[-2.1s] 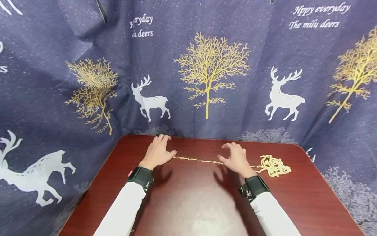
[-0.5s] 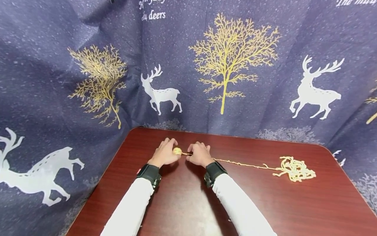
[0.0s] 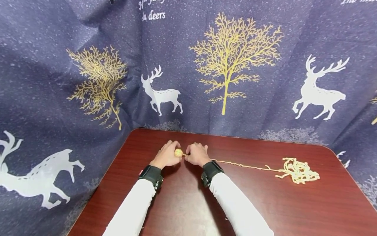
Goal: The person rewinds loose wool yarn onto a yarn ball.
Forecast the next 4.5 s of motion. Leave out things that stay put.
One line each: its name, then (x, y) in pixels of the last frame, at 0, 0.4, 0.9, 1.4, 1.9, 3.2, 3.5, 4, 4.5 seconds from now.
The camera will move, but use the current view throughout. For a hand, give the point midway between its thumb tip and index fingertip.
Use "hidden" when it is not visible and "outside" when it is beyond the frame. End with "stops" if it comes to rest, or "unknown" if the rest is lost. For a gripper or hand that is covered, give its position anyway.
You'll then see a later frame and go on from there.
small pale yellow yarn ball: (178, 153) (179, 153) (183, 149) (186, 153) (194, 155) (204, 154) (203, 151) (202, 144) (193, 138)
tangle of loose yellow yarn: (300, 171) (300, 171) (301, 172) (301, 173) (303, 173) stops
left hand: (179, 154) (179, 154) (184, 151) (187, 154) (195, 156) (206, 153) (204, 153) (203, 144) (194, 137)
right hand: (185, 157) (187, 157) (200, 155) (219, 156) (225, 166) (229, 169) (229, 169) (228, 171) (251, 177)

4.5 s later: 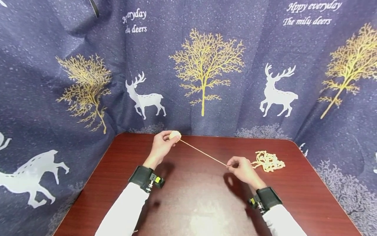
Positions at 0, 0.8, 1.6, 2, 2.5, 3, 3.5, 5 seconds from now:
small pale yellow yarn ball: (175, 136) (183, 137) (187, 133) (184, 130) (173, 128) (183, 130) (190, 132) (190, 130)
left hand: (176, 135) (183, 136) (186, 133) (183, 131) (173, 128) (182, 130) (189, 132) (189, 129)
right hand: (227, 168) (217, 152) (192, 145) (195, 148) (228, 163) (239, 168) (203, 145) (199, 153)

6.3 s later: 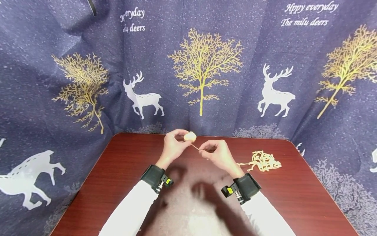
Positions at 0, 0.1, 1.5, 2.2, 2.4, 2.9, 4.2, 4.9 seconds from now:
small pale yellow yarn ball: (190, 137) (192, 142) (195, 121) (200, 150) (201, 155) (202, 146) (203, 153) (206, 145)
tangle of loose yellow yarn: (265, 161) (265, 161) (265, 162) (264, 163) (262, 164) (259, 163) (253, 164) (251, 164)
left hand: (190, 138) (191, 143) (193, 122) (200, 150) (201, 156) (202, 146) (203, 155) (205, 146)
right hand: (199, 152) (201, 149) (202, 148) (207, 140) (208, 138) (208, 142) (213, 142) (209, 145)

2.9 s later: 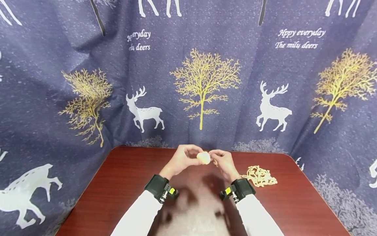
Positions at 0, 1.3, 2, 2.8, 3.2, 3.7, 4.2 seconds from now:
small pale yellow yarn ball: (204, 158) (204, 166) (208, 157) (196, 149) (203, 161) (208, 173) (211, 161)
tangle of loose yellow yarn: (260, 176) (254, 177) (252, 177) (249, 179) (234, 184) (232, 181) (228, 182)
left hand: (203, 158) (204, 168) (207, 158) (196, 150) (202, 163) (207, 175) (210, 162)
right hand: (208, 155) (214, 154) (210, 158) (208, 168) (213, 159) (218, 148) (214, 157)

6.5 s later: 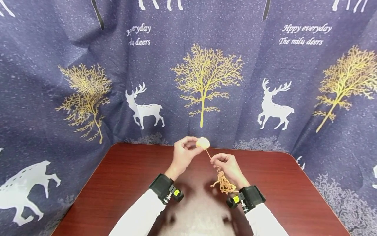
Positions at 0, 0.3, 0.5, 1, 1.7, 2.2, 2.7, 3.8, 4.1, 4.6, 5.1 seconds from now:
small pale yellow yarn ball: (203, 144) (195, 139) (194, 141) (202, 160) (208, 162) (197, 143) (202, 162) (201, 149) (198, 153) (202, 178) (199, 148)
tangle of loose yellow yarn: (225, 183) (225, 184) (226, 184) (220, 184) (219, 185) (220, 184) (218, 180) (215, 184) stops
left hand: (200, 145) (194, 140) (192, 142) (202, 163) (207, 162) (195, 145) (202, 164) (199, 150) (197, 154) (202, 177) (196, 149)

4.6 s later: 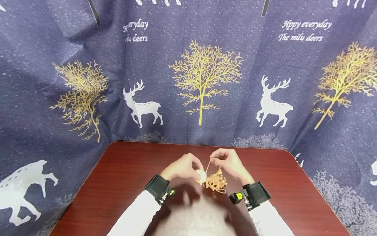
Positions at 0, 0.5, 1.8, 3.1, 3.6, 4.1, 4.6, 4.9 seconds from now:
small pale yellow yarn ball: (201, 176) (198, 146) (183, 139) (202, 173) (203, 161) (198, 151) (196, 152) (198, 160)
tangle of loose yellow yarn: (216, 182) (214, 182) (245, 194) (229, 187) (228, 189) (227, 192) (225, 192) (224, 191)
left hand: (201, 176) (195, 147) (179, 140) (202, 172) (201, 160) (196, 151) (196, 152) (198, 160)
right hand: (210, 161) (205, 163) (238, 179) (204, 161) (204, 163) (204, 167) (203, 167) (204, 165)

